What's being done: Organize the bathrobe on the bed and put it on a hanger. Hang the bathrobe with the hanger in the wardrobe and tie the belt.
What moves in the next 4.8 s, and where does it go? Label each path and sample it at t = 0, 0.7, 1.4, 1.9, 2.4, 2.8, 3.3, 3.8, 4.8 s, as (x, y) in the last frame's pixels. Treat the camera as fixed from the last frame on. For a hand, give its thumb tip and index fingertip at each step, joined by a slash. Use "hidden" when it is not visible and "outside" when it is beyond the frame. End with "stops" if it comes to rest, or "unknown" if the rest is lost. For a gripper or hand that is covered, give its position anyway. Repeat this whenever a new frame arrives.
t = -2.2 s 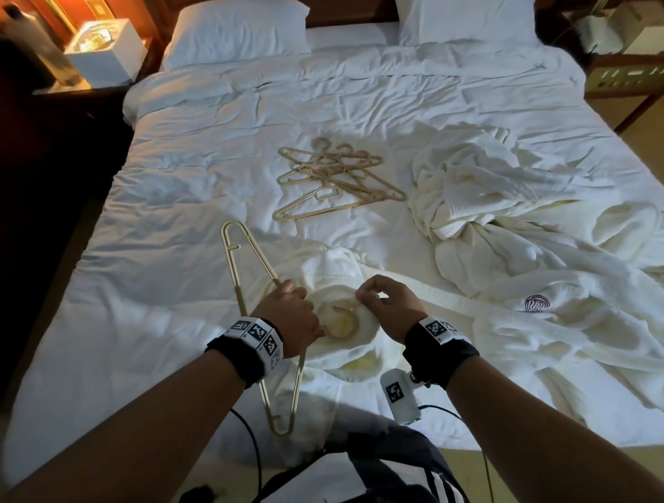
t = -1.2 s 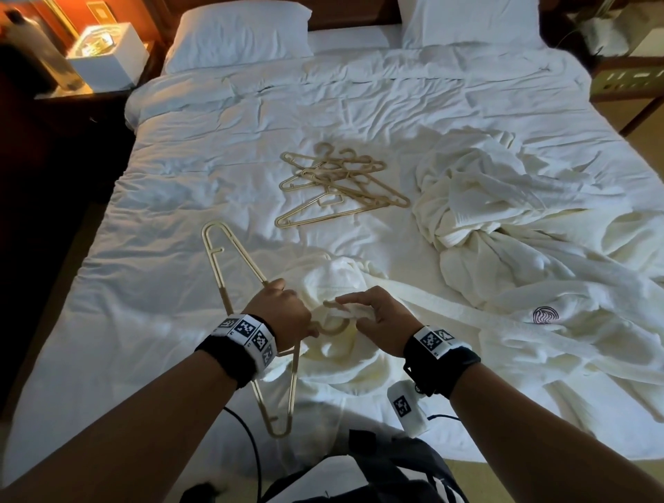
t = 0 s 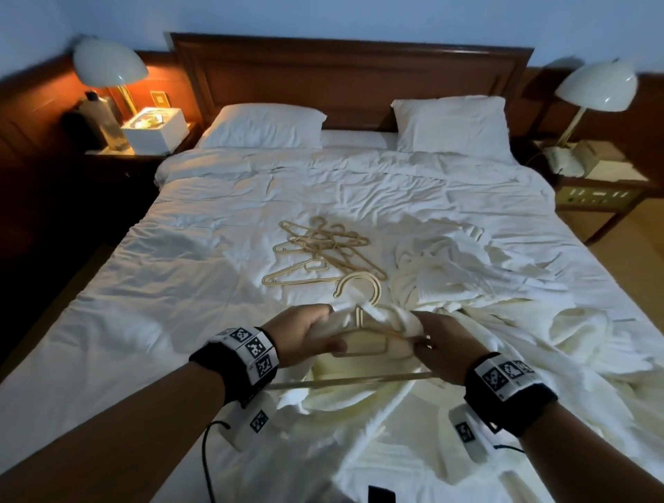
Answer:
beige plastic hanger: (361, 344) (284, 376) hidden hidden hidden hidden hidden hidden hidden
white bathrobe with logo: (389, 410) (323, 476) outside hidden hidden hidden hidden hidden hidden
left hand: (350, 347)/(323, 334) (247, 411)/(225, 402) unknown
right hand: (418, 344)/(400, 327) (305, 374)/(315, 361) unknown

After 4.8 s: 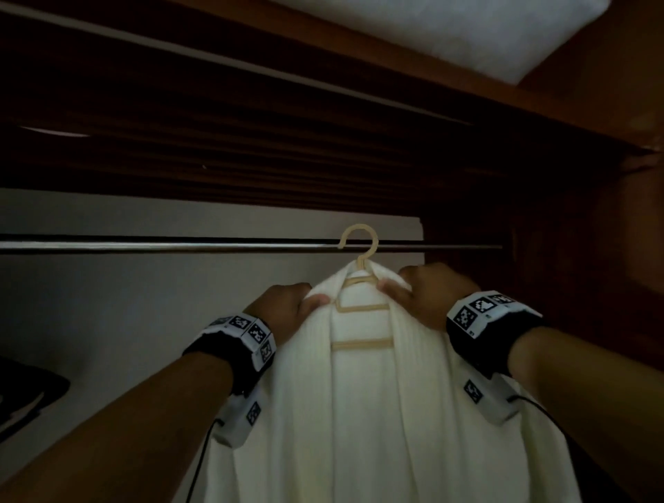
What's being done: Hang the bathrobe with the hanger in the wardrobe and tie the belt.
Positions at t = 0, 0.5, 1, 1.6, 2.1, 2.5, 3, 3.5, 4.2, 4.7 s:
beige plastic hanger: (362, 306) (353, 308) (371, 336) (398, 303) (397, 305) (407, 301) (416, 296) (434, 295) stops
white bathrobe with logo: (363, 399) (348, 385) (353, 402) (399, 381) (410, 374) (429, 364) (443, 392) (439, 424) (460, 424) (457, 427)
left hand: (327, 293)/(310, 308) (320, 298)/(311, 312) (330, 321)/(319, 326) (365, 290)/(357, 305) (377, 288)/(365, 301) (411, 283)/(389, 288) (393, 310)/(374, 302) (355, 452)/(339, 434) (341, 490)/(331, 451) outside/(390, 487)
right hand: (379, 280)/(402, 293) (359, 286)/(377, 297) (370, 321)/(393, 325) (397, 282)/(414, 281) (417, 294)/(428, 286) (435, 294)/(442, 286) (444, 296)/(456, 291) (436, 403)/(466, 359) (394, 493)/(397, 501) outside

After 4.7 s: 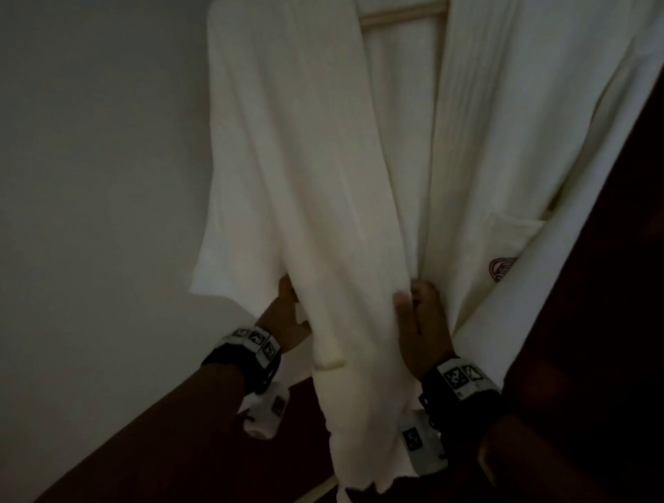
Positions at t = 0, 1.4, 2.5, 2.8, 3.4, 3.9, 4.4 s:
white bathrobe with logo: (389, 207) (400, 220) (349, 207) (363, 211) (396, 232) (413, 282) (405, 333)
left hand: (327, 321)/(300, 270) (384, 375)/(378, 364) (250, 337)/(226, 325) (322, 334)/(283, 317) (335, 339)/(322, 331) (331, 356)/(314, 349) outside
right hand: (390, 290)/(399, 285) (406, 361)/(420, 337) (373, 312)/(385, 310) (349, 309)/(337, 296) (362, 348)/(376, 348) outside/(360, 479) outside

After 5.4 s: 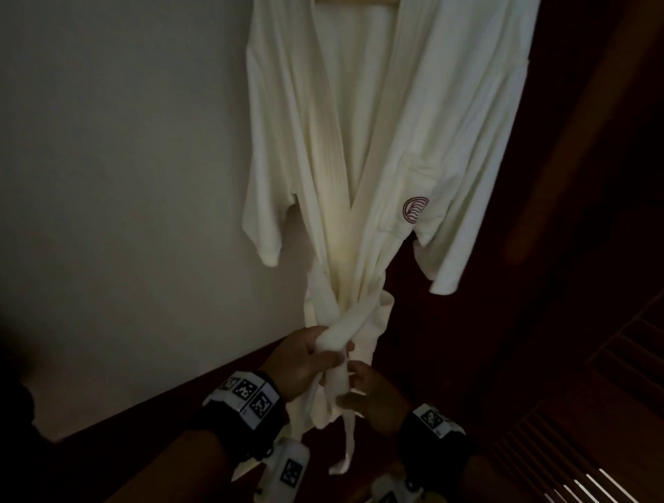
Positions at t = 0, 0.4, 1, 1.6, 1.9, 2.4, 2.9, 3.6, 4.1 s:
white bathrobe with logo: (373, 181) (387, 181) (395, 181) (371, 181) (369, 179) (380, 197) (375, 204) (368, 184) (377, 193)
left hand: (344, 356)/(351, 345) (352, 329)/(350, 330) (355, 314)/(356, 334) (321, 364)/(312, 365) (346, 393)/(335, 385) (304, 364)/(296, 383) (311, 365)/(303, 342) (292, 407)/(287, 397) (285, 371)/(279, 394)
right hand: (332, 399)/(332, 374) (360, 367)/(356, 348) (358, 392)/(353, 350) (440, 362)/(456, 365) (378, 208)/(382, 186) (327, 317)/(325, 319) (301, 371)/(306, 353) (241, 344)/(250, 343) (309, 271)/(298, 256)

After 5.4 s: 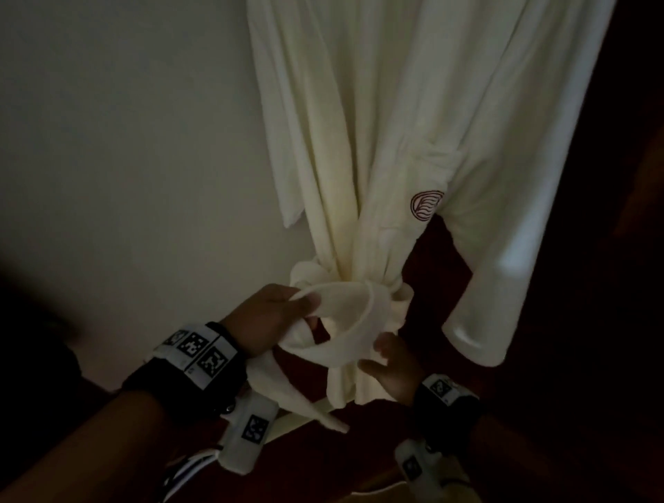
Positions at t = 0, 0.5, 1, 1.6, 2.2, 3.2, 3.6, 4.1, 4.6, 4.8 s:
white bathrobe with logo: (405, 176) (374, 158) (395, 153) (414, 136) (375, 127) (396, 7) outside outside outside outside
left hand: (325, 292)/(315, 326) (270, 205)/(281, 232) (326, 225)/(323, 254) (268, 242)/(267, 239) (321, 244)/(326, 243) outside outside outside outside outside
right hand: (351, 363)/(364, 342) (352, 354)/(369, 372) (315, 325)/(334, 309) (498, 270)/(499, 285) (388, 277)/(396, 282) outside outside outside outside outside

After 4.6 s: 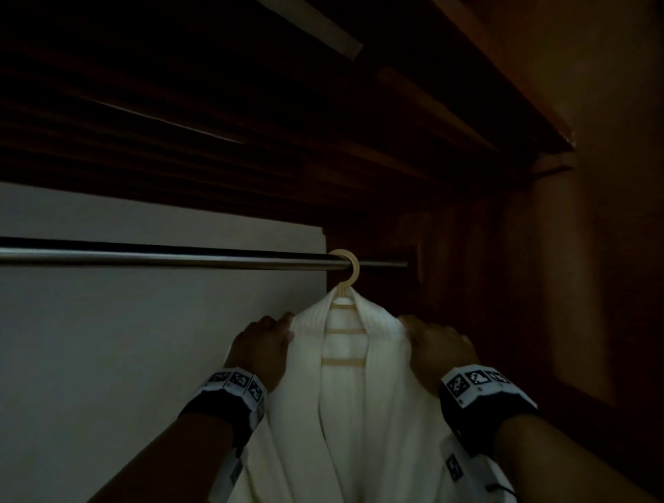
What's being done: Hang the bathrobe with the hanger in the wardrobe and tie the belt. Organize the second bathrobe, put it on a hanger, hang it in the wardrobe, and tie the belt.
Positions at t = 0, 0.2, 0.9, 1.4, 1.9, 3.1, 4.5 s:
beige plastic hanger: (343, 331) (342, 332) (338, 349) hidden hidden hidden hidden
white bathrobe with logo: (342, 410) (340, 416) (326, 479) hidden hidden hidden hidden
left hand: (290, 334)/(292, 315) (287, 335)/(291, 311) outside/(555, 417) unknown
right hand: (410, 338)/(398, 315) (410, 338)/(400, 318) outside unknown

